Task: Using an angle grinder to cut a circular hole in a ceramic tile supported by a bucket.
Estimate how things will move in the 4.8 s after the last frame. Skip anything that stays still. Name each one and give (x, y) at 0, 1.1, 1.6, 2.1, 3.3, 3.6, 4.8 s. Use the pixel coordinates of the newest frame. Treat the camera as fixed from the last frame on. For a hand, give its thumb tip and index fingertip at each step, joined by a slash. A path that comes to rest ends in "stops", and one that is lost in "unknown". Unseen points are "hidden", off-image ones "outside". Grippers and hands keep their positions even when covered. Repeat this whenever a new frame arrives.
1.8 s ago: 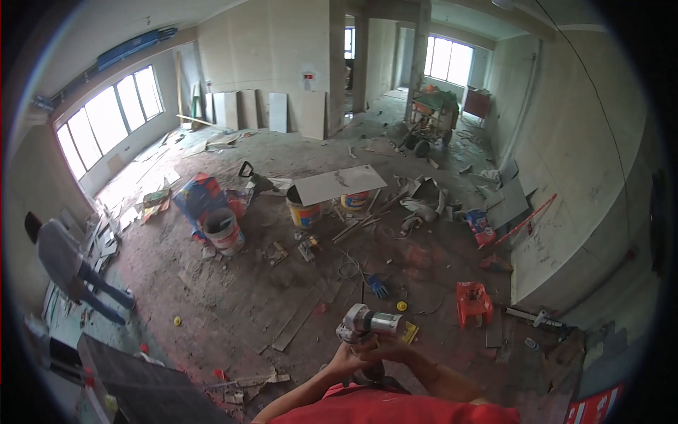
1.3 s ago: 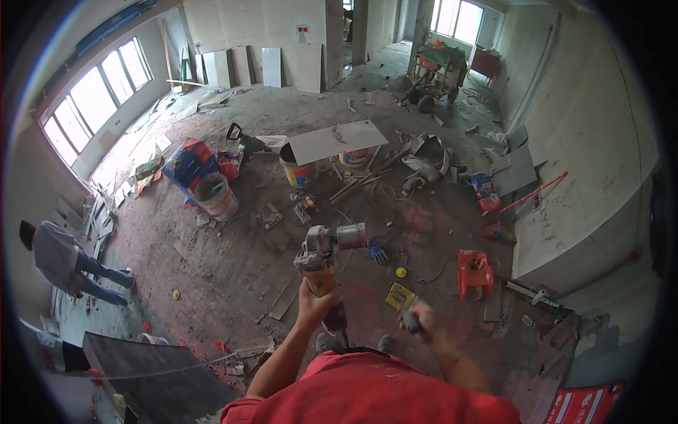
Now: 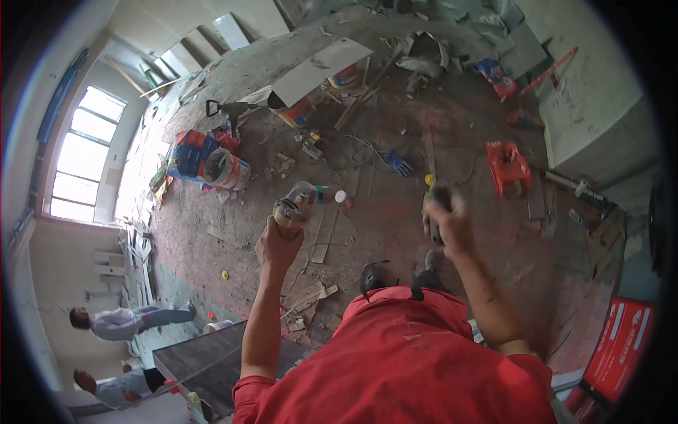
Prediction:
yellow angle grinder with hole saw bit: (288, 217) (355, 240) (389, 299) (404, 274) (337, 9) (333, 3) (337, 10)
small dark-handled wrench: (438, 210) (473, 391) hidden hidden hidden hidden hidden
left hand: (299, 228)/(281, 224) (361, 250)/(362, 242) (394, 313)/(385, 296) (418, 286)/(409, 271) (323, 24)/(328, 29) (320, 15)/(325, 18) (298, 31)/(298, 34)
right hand: (430, 202)/(428, 194) (474, 388)/(471, 388) outside (475, 335)/(472, 331) (340, 2)/(338, 6) outside/(337, 1) (334, 10)/(336, 12)

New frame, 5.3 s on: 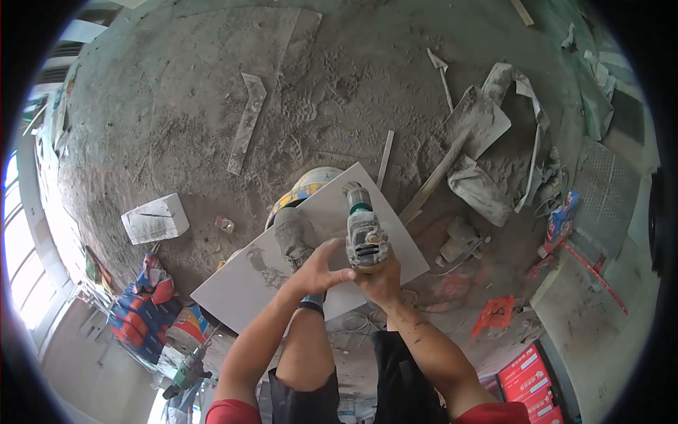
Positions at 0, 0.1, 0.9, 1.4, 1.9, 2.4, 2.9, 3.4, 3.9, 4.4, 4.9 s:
yellow angle grinder with hole saw bit: (369, 250) (365, 255) (363, 259) (364, 261) (365, 262) (367, 263) (367, 265) (366, 269) (368, 268) (371, 282) (373, 285)
left hand: (356, 278)/(349, 242) (360, 283)/(353, 244) (369, 287)/(365, 254) (368, 287)/(365, 258) (369, 288)/(366, 259) (369, 289)/(366, 260) (370, 292)/(368, 263) (370, 294)/(368, 268) (370, 291)/(368, 270) (373, 306)/(370, 275) (376, 312)/(371, 280)
right hand: (351, 266)/(368, 244) (347, 270)/(367, 248) (351, 275)/(367, 254) (351, 278)/(367, 257) (353, 278)/(366, 258) (354, 281)/(368, 260) (354, 284)/(369, 264) (353, 287)/(370, 268) (355, 286)/(372, 267) (358, 298)/(372, 277) (360, 303)/(373, 283)

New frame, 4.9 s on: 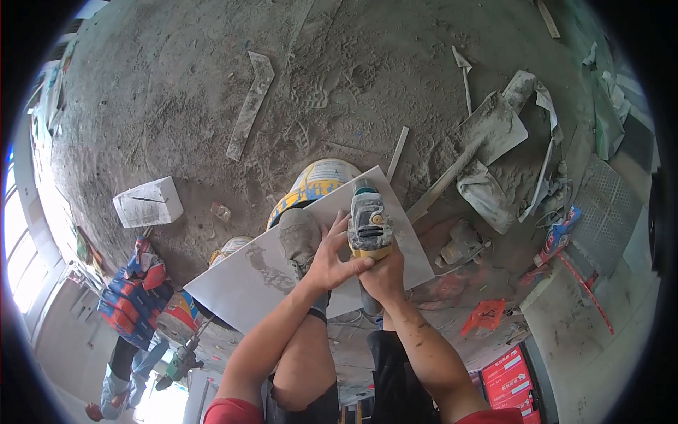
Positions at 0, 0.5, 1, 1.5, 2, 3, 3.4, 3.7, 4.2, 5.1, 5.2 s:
yellow angle grinder with hole saw bit: (370, 235) (369, 238) (369, 237) (370, 236) (367, 235) (368, 249) (369, 248) (370, 248) (369, 247) (374, 250) (374, 254)
right hand: (352, 256)/(370, 233) (351, 258)/(369, 234) (352, 258)/(369, 235) (349, 257)/(369, 233) (350, 257)/(370, 234) (351, 270)/(373, 252) (351, 270)/(374, 248) (351, 270)/(374, 248) (351, 269)/(373, 248) (354, 272)/(373, 249) (354, 275)/(373, 251)

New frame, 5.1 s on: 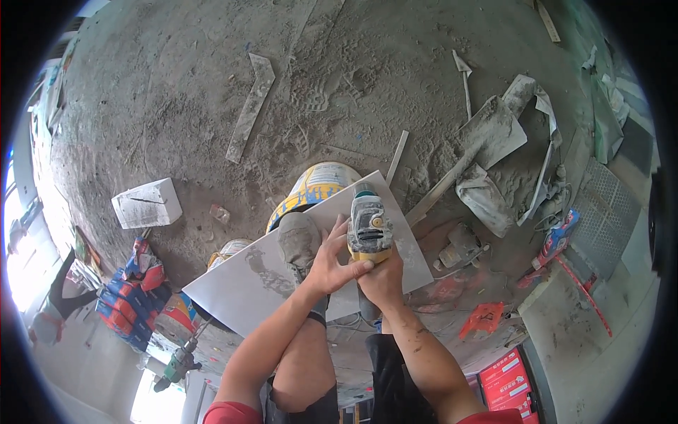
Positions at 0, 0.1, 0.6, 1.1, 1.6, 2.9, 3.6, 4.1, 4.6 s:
yellow angle grinder with hole saw bit: (370, 238) (370, 243) (373, 246) (374, 249) (374, 250) (379, 266) (378, 273) stops
right hand: (349, 261)/(369, 237) (350, 264)/(369, 240) (350, 269)/(368, 244) (352, 272)/(369, 246) (353, 273)/(368, 247) (357, 286)/(370, 266) (358, 293)/(371, 273) stops

